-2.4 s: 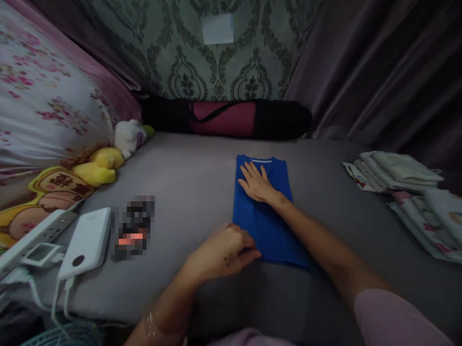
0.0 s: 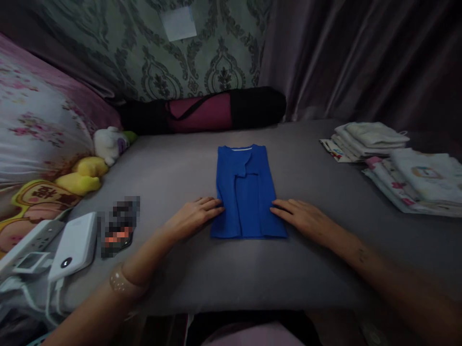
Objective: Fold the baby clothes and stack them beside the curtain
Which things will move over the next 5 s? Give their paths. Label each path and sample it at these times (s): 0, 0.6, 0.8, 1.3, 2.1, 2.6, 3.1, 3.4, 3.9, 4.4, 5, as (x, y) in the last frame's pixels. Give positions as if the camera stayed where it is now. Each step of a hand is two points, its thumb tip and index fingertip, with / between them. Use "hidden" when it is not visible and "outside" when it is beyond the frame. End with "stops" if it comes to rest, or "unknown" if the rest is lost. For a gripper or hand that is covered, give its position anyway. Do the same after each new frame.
blue baby shirt: (246, 191) (246, 191) (245, 190) (245, 190) (243, 174) stops
left hand: (213, 215)/(225, 211) (214, 215)/(230, 212) (217, 212)/(232, 208) (219, 216)/(235, 211) (220, 183)/(217, 179) (232, 189)/(231, 176) (230, 191)/(228, 180) (213, 184)/(218, 175) (201, 179)/(205, 171) (234, 193)/(229, 180) (235, 204)/(230, 184)
right hand: (291, 214)/(269, 211) (285, 213)/(266, 211) (282, 211)/(264, 207) (276, 213)/(258, 209) (270, 183)/(272, 177) (257, 187)/(255, 172) (252, 190)/(253, 175) (235, 196)/(230, 179) (211, 200)/(207, 185) (249, 187)/(255, 172) (254, 191)/(256, 174)

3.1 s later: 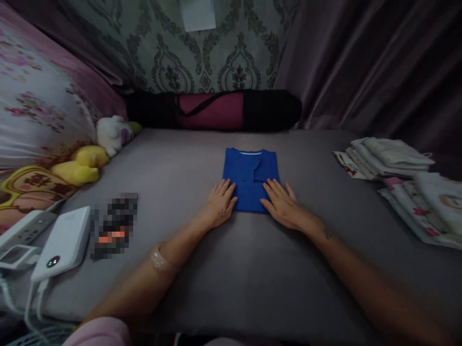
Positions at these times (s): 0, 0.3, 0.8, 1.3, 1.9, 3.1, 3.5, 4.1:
blue baby shirt: (250, 180) (252, 179) (253, 181) (250, 180) (250, 180) (257, 193) (261, 211) (256, 199)
left hand: (236, 197)/(235, 184) (219, 188)/(224, 178) (207, 182)/(211, 173) (240, 201)/(235, 185) (241, 213)/(237, 190) (214, 217)/(241, 210) (230, 221)/(228, 225) (231, 182)/(231, 185)
right hand: (260, 198)/(262, 182) (242, 204)/(237, 185) (215, 206)/(212, 188) (257, 195)/(264, 179) (262, 201)/(265, 181) (304, 223)/(277, 210) (301, 230)/(303, 235) (285, 184)/(283, 192)

